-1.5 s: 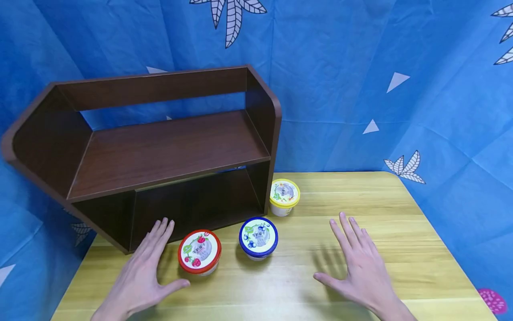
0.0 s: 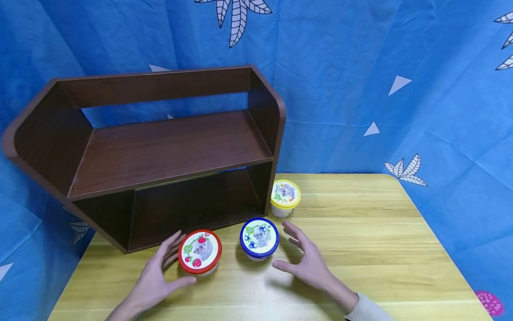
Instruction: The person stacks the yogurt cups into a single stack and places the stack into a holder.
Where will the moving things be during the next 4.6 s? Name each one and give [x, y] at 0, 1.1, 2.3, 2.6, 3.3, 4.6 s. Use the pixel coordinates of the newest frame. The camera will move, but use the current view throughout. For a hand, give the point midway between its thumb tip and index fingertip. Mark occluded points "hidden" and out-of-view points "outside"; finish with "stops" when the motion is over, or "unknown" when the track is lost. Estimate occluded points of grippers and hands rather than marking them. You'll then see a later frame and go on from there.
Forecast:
yogurt cup with blue lid: [259, 240] [259, 240] [267, 236] [265, 234] [251, 228] [214, 233]
right hand: [279, 240] [265, 236] [273, 233] [272, 232] [258, 226] [223, 230]

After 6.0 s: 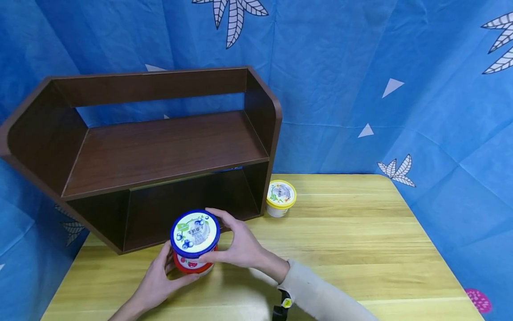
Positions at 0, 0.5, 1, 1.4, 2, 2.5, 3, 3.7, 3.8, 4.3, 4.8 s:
right hand: [205, 231] [204, 231] [204, 231] [209, 230] [238, 230] [261, 224] [283, 217] [301, 204] [301, 202] [296, 196] [292, 194]

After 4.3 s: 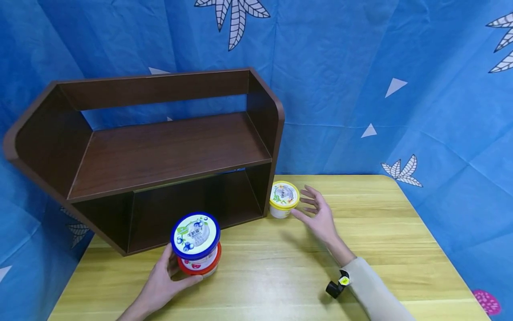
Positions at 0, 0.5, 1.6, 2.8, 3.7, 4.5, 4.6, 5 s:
yogurt cup with yellow lid: [283, 199] [283, 199] [283, 199] [289, 203] [292, 207] [279, 208] [276, 207] [269, 206]
right hand: [299, 197] [295, 195] [289, 197] [296, 201] [300, 204] [287, 206] [285, 206] [276, 204]

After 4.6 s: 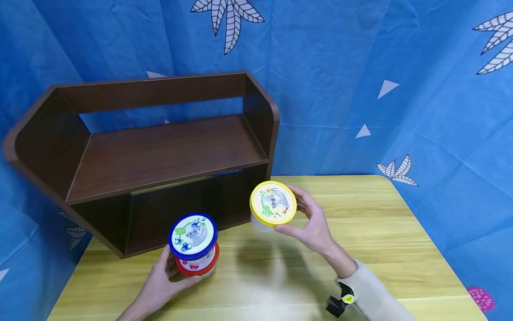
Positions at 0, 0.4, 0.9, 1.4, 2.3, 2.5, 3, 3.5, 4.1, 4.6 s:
yogurt cup with yellow lid: [272, 206] [263, 204] [248, 203] [231, 203] [201, 210] [199, 212] [192, 214] [185, 217] stops
right hand: [281, 205] [272, 203] [260, 200] [243, 199] [214, 205] [209, 206] [206, 209] [201, 212] [205, 213] [224, 204]

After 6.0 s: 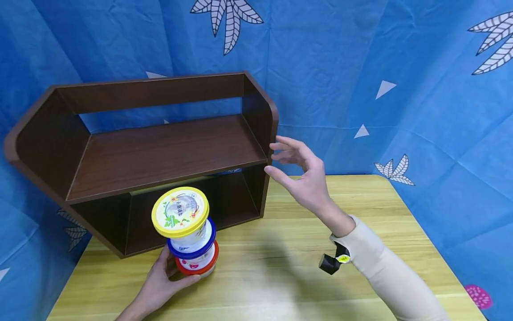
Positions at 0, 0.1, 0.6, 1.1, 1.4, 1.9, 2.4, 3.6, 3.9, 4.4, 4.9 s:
yogurt cup with red lid: [197, 259] [197, 259] [198, 258] [198, 259] [198, 259] [197, 259] [198, 258] [200, 247] [201, 242] [204, 229] [206, 213]
yogurt cup with blue lid: [193, 243] [193, 243] [193, 243] [193, 243] [193, 243] [193, 243] [196, 241] [195, 225] [196, 218] [200, 203] [202, 185]
yogurt cup with yellow lid: [183, 218] [183, 218] [183, 218] [183, 218] [183, 218] [183, 218] [187, 218] [184, 193] [184, 182] [189, 164] [191, 141]
left hand: [195, 252] [195, 252] [195, 252] [195, 252] [196, 253] [196, 252] [196, 254] [197, 243] [198, 239] [202, 226] [203, 208]
right hand: [273, 153] [277, 147] [278, 127] [274, 118] [273, 114] stops

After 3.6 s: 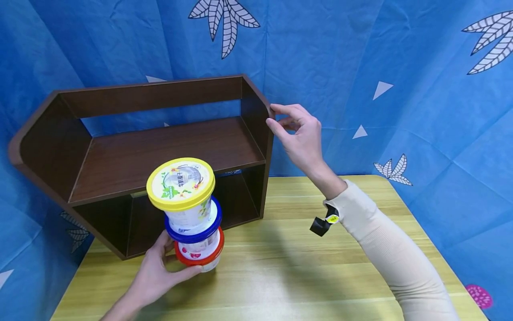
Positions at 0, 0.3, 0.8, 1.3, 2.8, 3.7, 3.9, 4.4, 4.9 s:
yogurt cup with red lid: [200, 248] [201, 242] [203, 229] [205, 213] [189, 155] [180, 148] stops
yogurt cup with blue lid: [195, 226] [196, 218] [199, 204] [201, 186] [179, 116] [171, 110] stops
yogurt cup with yellow lid: [184, 194] [184, 184] [188, 166] [189, 143] [158, 55] [151, 56] stops
left hand: [197, 243] [197, 239] [201, 226] [202, 209] [181, 147] [172, 139] [172, 138] [171, 137] [167, 139]

